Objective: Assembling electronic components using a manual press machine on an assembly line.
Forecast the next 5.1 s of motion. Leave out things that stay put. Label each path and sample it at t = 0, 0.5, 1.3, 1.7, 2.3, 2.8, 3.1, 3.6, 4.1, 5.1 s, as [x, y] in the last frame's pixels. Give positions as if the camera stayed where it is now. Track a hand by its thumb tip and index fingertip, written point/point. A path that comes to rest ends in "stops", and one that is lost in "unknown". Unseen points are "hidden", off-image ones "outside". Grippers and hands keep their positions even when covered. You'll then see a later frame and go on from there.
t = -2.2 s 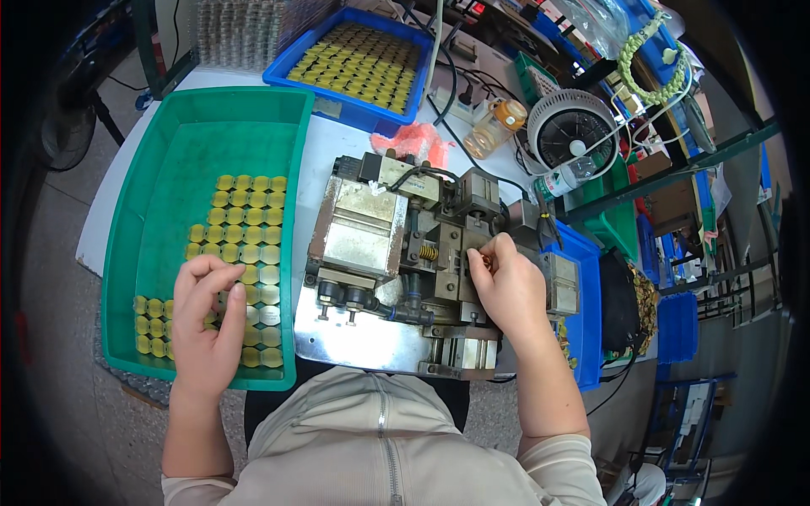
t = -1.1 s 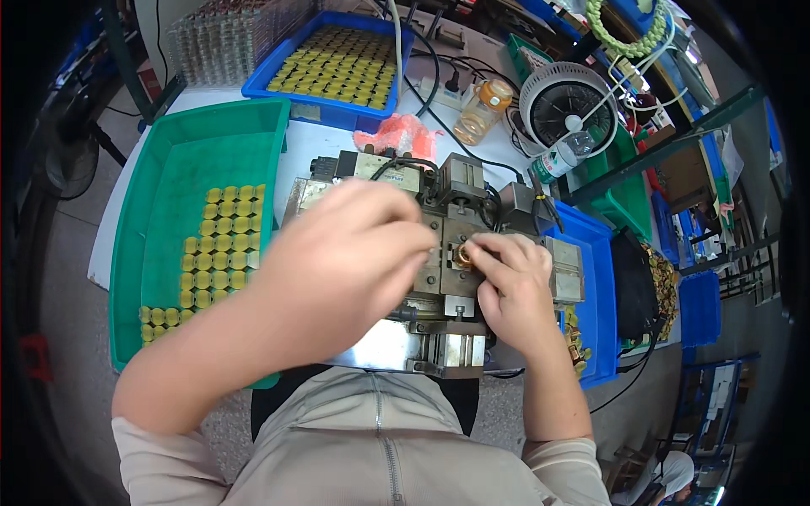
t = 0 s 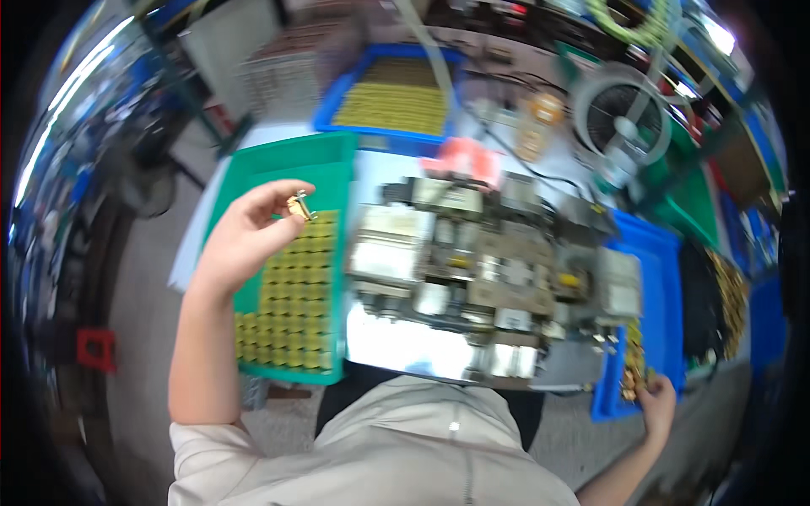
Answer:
copper coil component with yellow cap: [300, 207] [250, 291] [257, 306] hidden hidden hidden hidden hidden hidden [256, 309]
copper coil component with yellow cap: [653, 383] [691, 346] [603, 276] [534, 260] [527, 264] [520, 270] [519, 271] [515, 272] [512, 270] [249, 281]
left hand: [299, 220]/[308, 198] [247, 298]/[248, 288] [250, 312]/[251, 301] [283, 290]/[281, 271] [284, 290]/[286, 276] [287, 292]/[289, 279] [284, 293]/[287, 279] [432, 262]/[448, 248] [503, 274]/[512, 260] [242, 290]/[243, 278]
right hand: [642, 391]/[649, 388] [692, 347]/[694, 337] [617, 266]/[601, 254] [536, 256]/[542, 259] [522, 269]/[530, 264] [534, 275]/[527, 260] [537, 291]/[518, 270] [540, 286]/[520, 265] [678, 354]/[680, 344] [689, 323]/[693, 305]

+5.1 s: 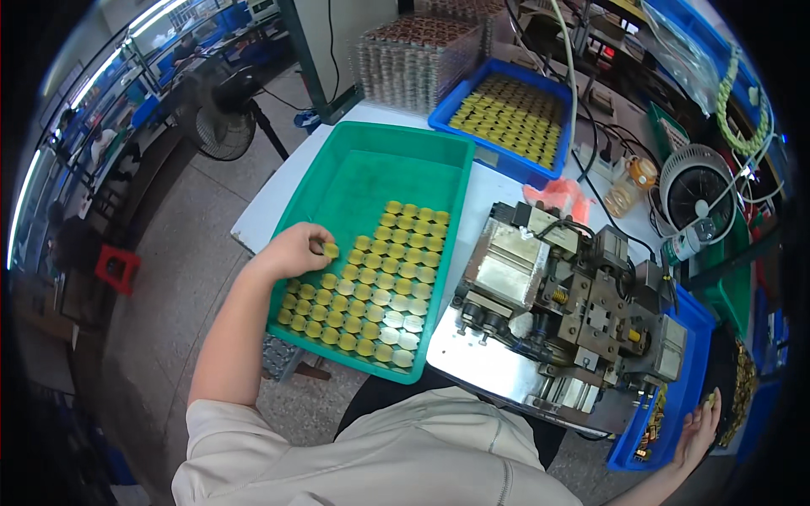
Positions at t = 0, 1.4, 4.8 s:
copper coil component with yellow cap: [711, 400] [614, 314] [607, 317]
left hand: [320, 257]/[324, 245] [387, 273]/[396, 255] [397, 287]/[406, 274]
right hand: [705, 404]/[712, 390] [612, 324]/[616, 303] [607, 327]/[606, 308]

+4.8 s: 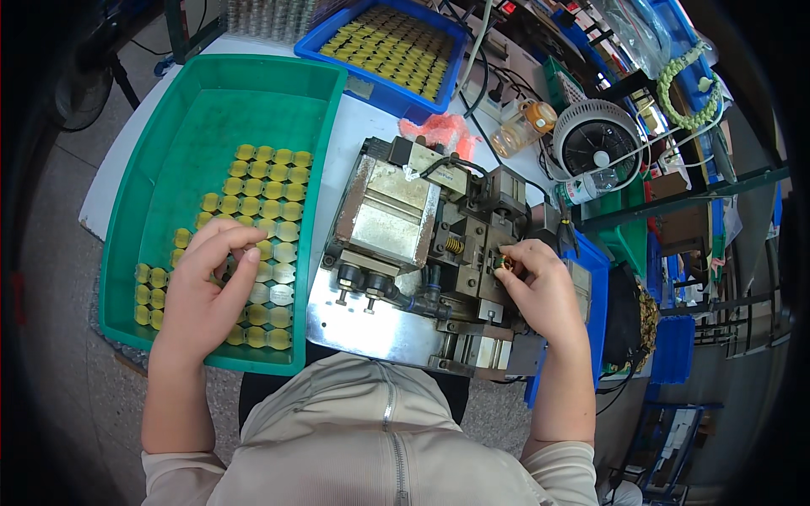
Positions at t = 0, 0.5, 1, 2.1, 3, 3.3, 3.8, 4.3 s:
copper coil component with yellow cap: [506, 263] [501, 264] [499, 266] [553, 233] [181, 210] [186, 215] stops
copper coil component with yellow cap: hidden hidden hidden [560, 370] [617, 344] [620, 331] [529, 265] [513, 254]
left hand: [253, 259]/[262, 240] [250, 260]/[258, 240] [414, 263]/[443, 246] [517, 234]/[522, 218] [175, 214]/[183, 201] [182, 218]/[190, 207] [173, 217]/[176, 202] [259, 254]/[267, 220]
right hand: [507, 274]/[505, 253] [518, 289]/[504, 263] [515, 289]/[502, 261] [554, 375]/[561, 369] [628, 346]/[621, 335] [627, 336]/[621, 323] [531, 273]/[531, 262] [512, 260]/[516, 258]

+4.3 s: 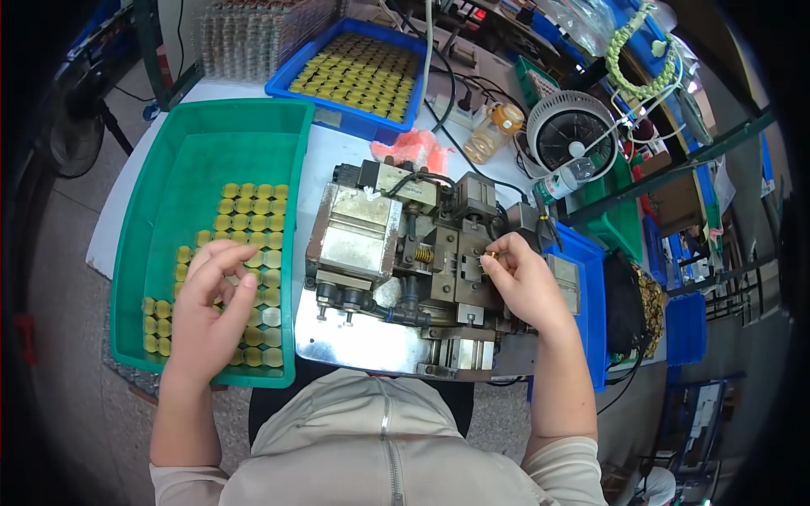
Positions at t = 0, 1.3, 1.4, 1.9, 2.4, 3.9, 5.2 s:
copper coil component with yellow cap: [491, 257] [478, 266] [479, 268] [473, 268] [487, 271] hidden [385, 147]
copper coil component with yellow cap: hidden hidden hidden hidden hidden [569, 374] [586, 374]
right hand: [490, 263]/[494, 261] [493, 270]/[490, 255] [495, 275]/[485, 257] [493, 289]/[476, 265] [585, 309]/[588, 285] [576, 372]/[575, 380] [594, 366]/[591, 364]

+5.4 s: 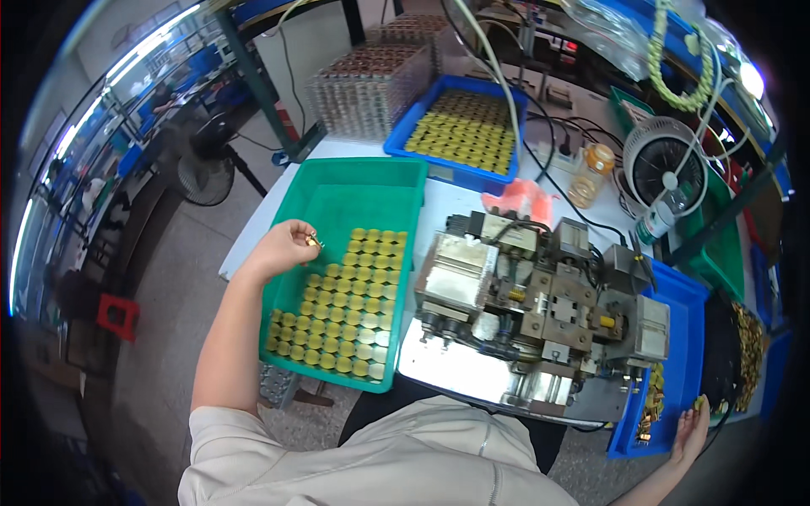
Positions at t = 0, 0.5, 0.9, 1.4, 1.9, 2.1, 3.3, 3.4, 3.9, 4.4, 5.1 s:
copper coil component with yellow cap: [313, 242] [314, 257] [320, 265] stops
copper coil component with yellow cap: [700, 404] [709, 388] [713, 365] [671, 323] [583, 302] [580, 301] [572, 305] [570, 307] [564, 307] [570, 313] [590, 282]
left hand: [313, 248]/[316, 236] [313, 260]/[316, 250] [319, 267]/[323, 262] [319, 261]/[323, 251] [364, 296]/[370, 283] [366, 300]/[374, 289] [378, 310]/[388, 300] [376, 310]/[387, 299] [376, 301]/[388, 291] [562, 308]/[572, 295] [568, 293]/[578, 277]
right hand: [704, 403]/[703, 393] [712, 391]/[713, 373] [715, 376]/[714, 356] [683, 322]/[668, 314] [583, 299]/[588, 303] [583, 301]/[589, 305] [570, 308]/[579, 306] [572, 312]/[578, 304] [580, 327]/[567, 303] [653, 341]/[654, 311] [651, 413]/[654, 416]

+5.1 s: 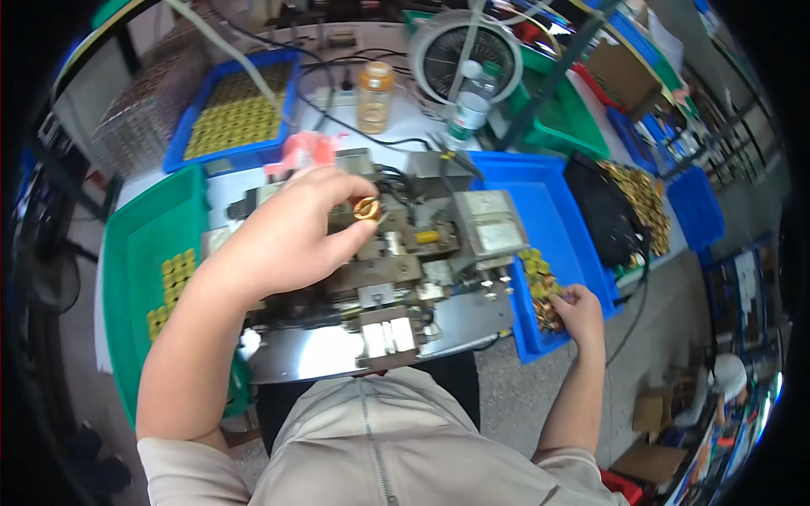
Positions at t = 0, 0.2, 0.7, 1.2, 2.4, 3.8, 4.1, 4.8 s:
copper coil component with yellow cap: [367, 209] [236, 221] [144, 348] [156, 358] [150, 362] stops
copper coil component with yellow cap: [561, 296] [583, 300] [592, 263] hidden [391, 230] [379, 243] [377, 244] [384, 236]
left hand: [354, 231]/[361, 209] [234, 239]/[241, 213] [144, 359]/[144, 343] [156, 371]/[157, 355] [188, 324]/[178, 306] [187, 323]/[183, 310] [205, 301]/[204, 286] [210, 339]/[204, 323]
right hand: [556, 299]/[561, 300] [575, 305]/[582, 291] [596, 259]/[594, 248] [604, 244]/[598, 230] [391, 228]/[404, 228] [407, 254]/[377, 240] [401, 257]/[376, 240] [391, 250]/[373, 229]

